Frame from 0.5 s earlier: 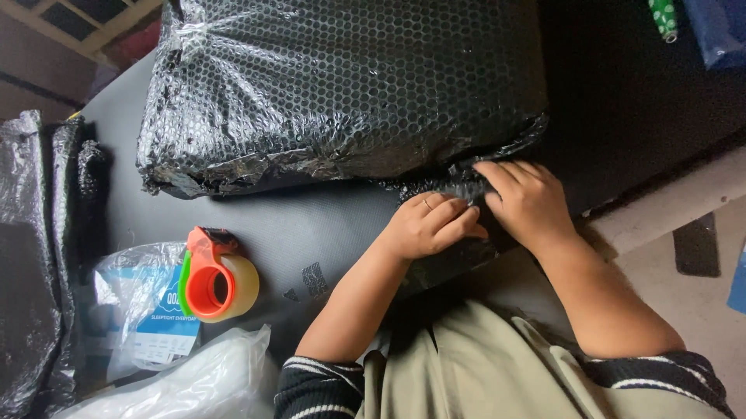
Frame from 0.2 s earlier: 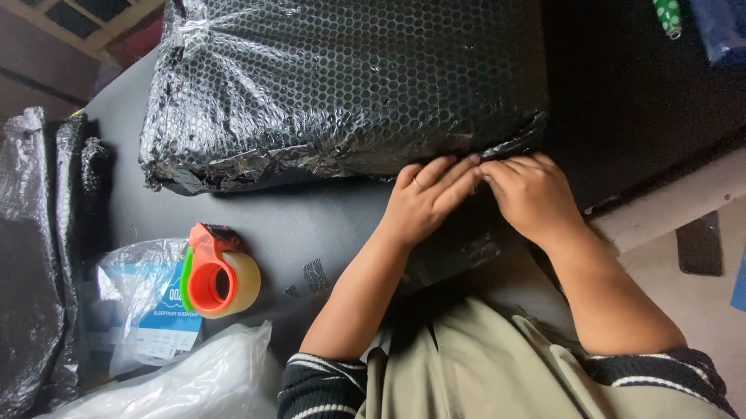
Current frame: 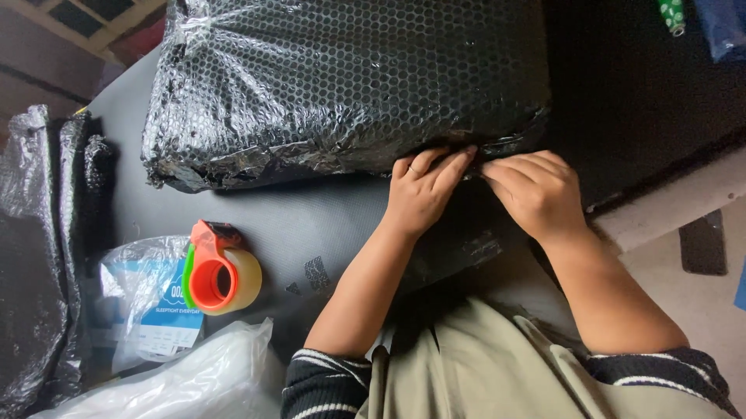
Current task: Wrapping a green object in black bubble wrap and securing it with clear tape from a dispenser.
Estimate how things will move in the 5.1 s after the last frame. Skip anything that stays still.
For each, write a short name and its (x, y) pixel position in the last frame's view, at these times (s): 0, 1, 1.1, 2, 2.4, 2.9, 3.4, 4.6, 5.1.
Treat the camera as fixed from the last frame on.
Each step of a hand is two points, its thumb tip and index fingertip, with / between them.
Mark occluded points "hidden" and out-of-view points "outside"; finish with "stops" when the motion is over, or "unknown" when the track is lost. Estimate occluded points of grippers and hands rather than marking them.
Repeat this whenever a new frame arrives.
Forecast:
left hand: (459, 169)/(469, 154) (403, 161)/(409, 159) (377, 158)/(387, 150) (426, 163)/(429, 158) (436, 171)/(432, 161) (425, 164)/(431, 164) (422, 182)/(417, 181) (464, 157)/(467, 157) (465, 158)/(468, 153)
right hand: (492, 164)/(486, 171) (482, 146)/(470, 149) (483, 146)/(466, 147) (474, 139)/(459, 141) (480, 146)/(463, 144) (467, 160)/(473, 158) (477, 131)/(521, 136) (549, 174)/(568, 175) (492, 277)/(502, 265)

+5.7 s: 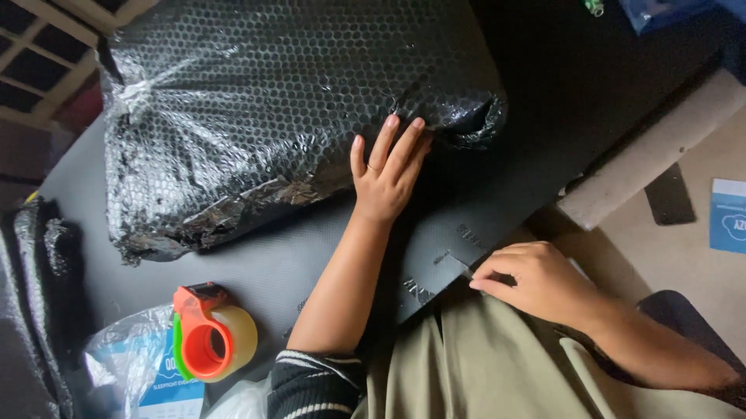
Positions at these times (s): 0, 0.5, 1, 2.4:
piece of clear tape: (455, 265) (462, 192) (445, 141) hidden
left hand: (426, 150)/(434, 136) (422, 151)/(429, 134) (423, 148)/(431, 135) (91, 230)/(66, 228)
right hand: (477, 278)/(474, 280) (475, 181)/(483, 175) (449, 130)/(459, 135) (549, 154)/(543, 131)

